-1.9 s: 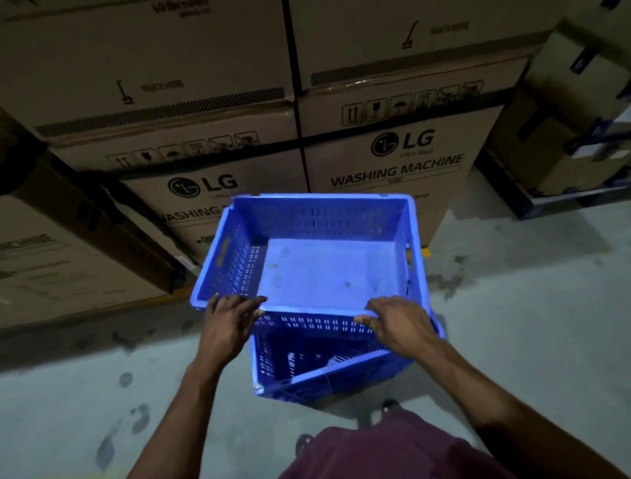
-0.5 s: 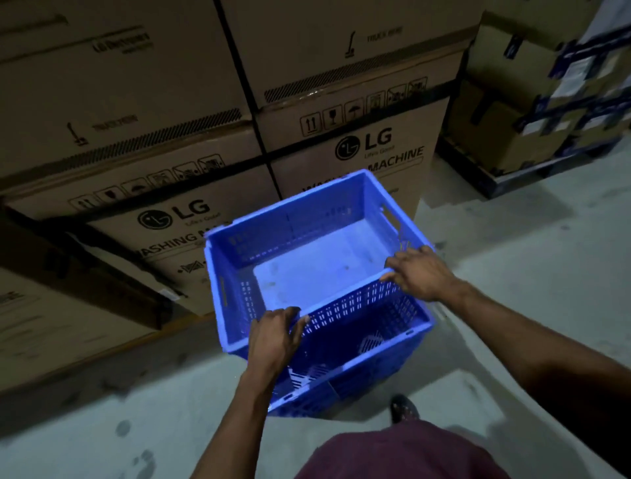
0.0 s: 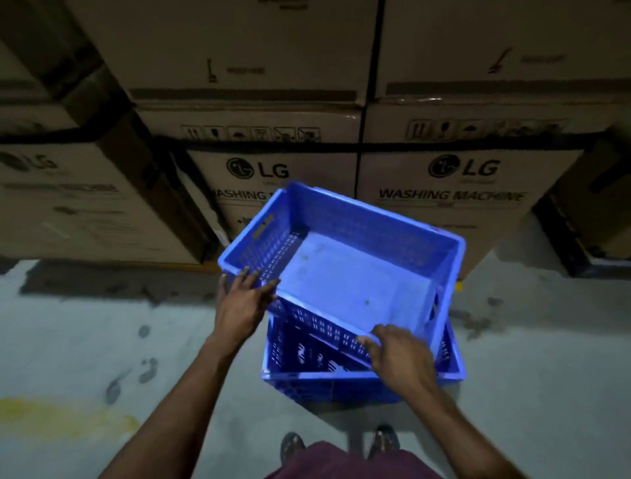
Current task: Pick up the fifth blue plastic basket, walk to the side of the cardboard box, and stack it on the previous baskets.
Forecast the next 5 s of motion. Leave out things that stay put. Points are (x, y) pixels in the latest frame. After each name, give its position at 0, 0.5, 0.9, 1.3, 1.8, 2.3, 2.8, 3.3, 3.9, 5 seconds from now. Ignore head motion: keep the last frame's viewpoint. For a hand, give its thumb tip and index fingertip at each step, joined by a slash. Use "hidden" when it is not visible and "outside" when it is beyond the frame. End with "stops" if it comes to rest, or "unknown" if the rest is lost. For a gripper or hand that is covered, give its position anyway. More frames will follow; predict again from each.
blue plastic basket: (345, 277) (335, 282) (377, 285) (404, 270) (350, 328) (337, 310) (348, 304) (383, 292) (369, 301) (352, 307)
left hand: (273, 295)/(275, 283) (319, 344)/(310, 338) (318, 339)/(320, 327) (343, 312)/(333, 306) (307, 396)/(297, 384) (258, 336)/(255, 322) (294, 361)/(283, 353) (321, 323)/(308, 313) (321, 360)/(312, 348) (300, 369)/(297, 354)
right hand: (363, 339)/(378, 343) (408, 304)/(415, 295) (434, 357)/(455, 353) (452, 329)/(467, 328) (429, 377)/(438, 366) (364, 388)/(385, 391) (413, 357)/(431, 348) (425, 365)/(450, 368) (438, 364)/(459, 365) (426, 362)/(447, 357)

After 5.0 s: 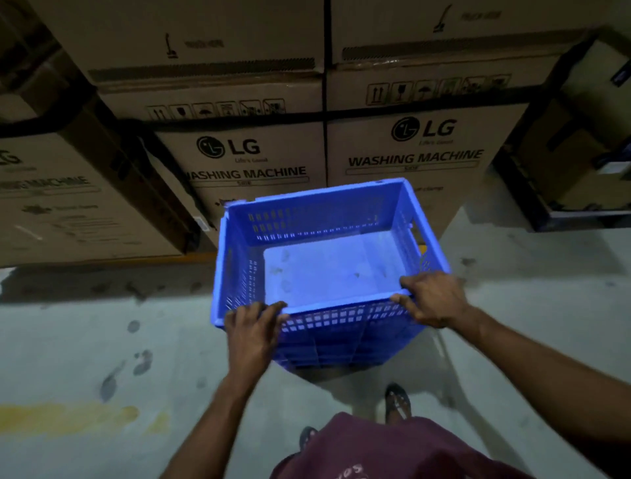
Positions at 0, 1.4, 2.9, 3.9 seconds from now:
blue plastic basket: (325, 257) (334, 256) (334, 249) (333, 246)
left hand: (282, 316)/(279, 305) (276, 313)/(277, 303) (292, 297)/(287, 298) (286, 299)/(275, 288)
right hand: (394, 296)/(413, 292) (390, 309)/(409, 310) (399, 291)/(413, 286) (387, 315)/(399, 292)

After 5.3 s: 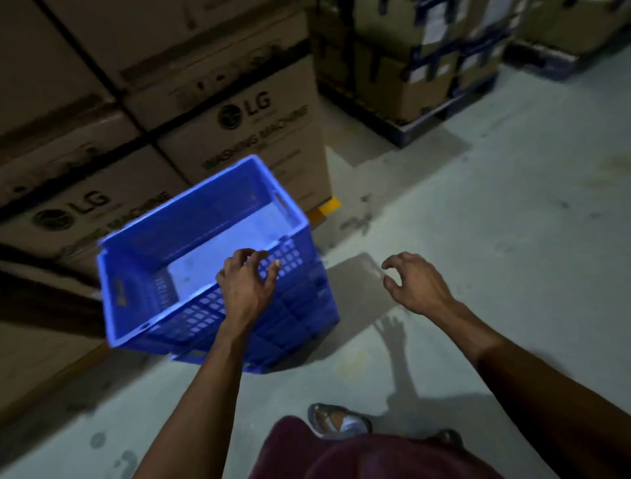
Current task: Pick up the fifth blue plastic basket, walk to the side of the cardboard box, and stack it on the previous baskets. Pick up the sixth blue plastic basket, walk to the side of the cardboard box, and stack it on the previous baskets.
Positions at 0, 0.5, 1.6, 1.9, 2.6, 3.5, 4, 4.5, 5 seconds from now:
left hand: (276, 262)/(267, 259) (488, 335)/(475, 329) outside outside outside unknown
right hand: (387, 279)/(386, 268) (600, 426)/(593, 418) outside outside outside unknown

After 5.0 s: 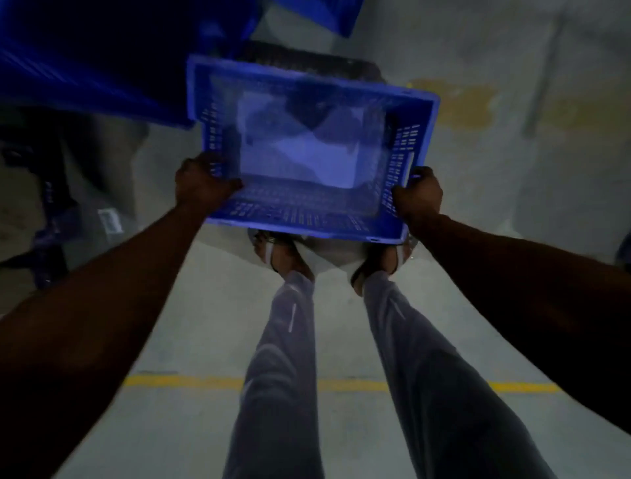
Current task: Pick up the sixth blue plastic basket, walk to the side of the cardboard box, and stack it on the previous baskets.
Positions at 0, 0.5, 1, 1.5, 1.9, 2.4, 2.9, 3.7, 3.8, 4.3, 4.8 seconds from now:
blue plastic basket with broken handle: (311, 150) (308, 146) (329, 139) (598, 208) hidden hidden hidden outside outside outside outside
left hand: (247, 189)/(220, 171) (234, 178)/(204, 165) (235, 154)/(194, 141) unknown
right hand: (392, 192)/(410, 179) (395, 175)/(403, 175) (454, 159)/(464, 161) unknown

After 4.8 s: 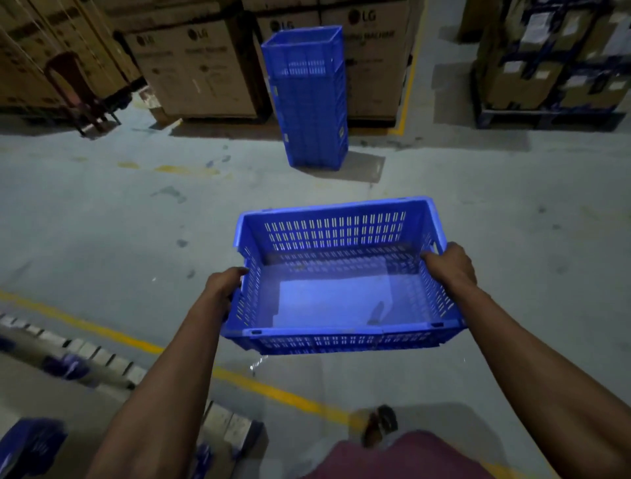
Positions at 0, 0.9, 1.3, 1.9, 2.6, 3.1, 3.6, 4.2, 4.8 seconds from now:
blue plastic basket with broken handle: (342, 277) (285, 144) (288, 88) (283, 29) (294, 6) (295, 10) outside outside outside
left hand: (247, 272)/(244, 286) (228, 141)/(227, 157) (238, 82)/(239, 95) (241, 25)/(244, 36) outside/(260, 6) (263, 3)/(259, 14) (268, 9)/(262, 10) (270, 6)/(265, 13) (278, 7)/(272, 13)
right hand: (423, 255)/(438, 256) (333, 124)/(340, 126) (329, 67)/(333, 68) (318, 1)/(320, 3) outside outside outside/(314, 10) outside/(319, 6) outside

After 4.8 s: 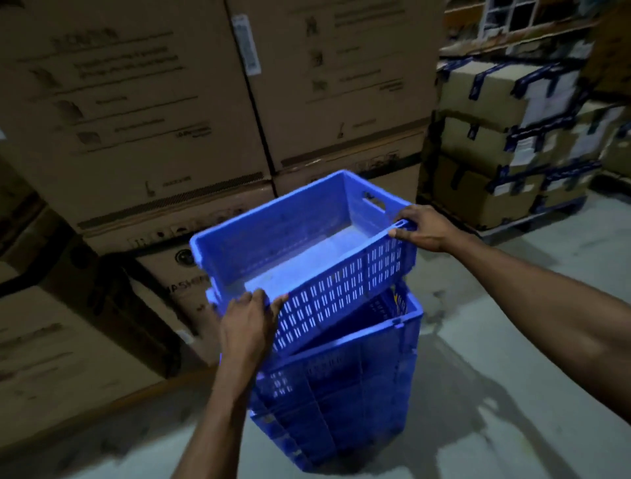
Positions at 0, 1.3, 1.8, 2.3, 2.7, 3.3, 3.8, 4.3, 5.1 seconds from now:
blue plastic basket with broken handle: (306, 259) (305, 259) (308, 261) (314, 252) (315, 249) (301, 266) (300, 273) (296, 286) (309, 268)
left hand: (282, 299)/(260, 316) (221, 272)/(210, 276) (280, 310)/(259, 313) (232, 281)/(225, 283) (277, 270)/(258, 278) (259, 290)/(224, 305) (267, 300)/(223, 311) (275, 330)/(237, 346) (268, 307)/(245, 316)
right hand: (387, 228)/(398, 228) (350, 280)/(375, 282) (386, 234)/(405, 234) (372, 272)/(405, 276) (385, 250)/(420, 257) (374, 257)/(410, 260) (393, 268)/(424, 273) (384, 261)/(408, 260) (389, 267)/(418, 270)

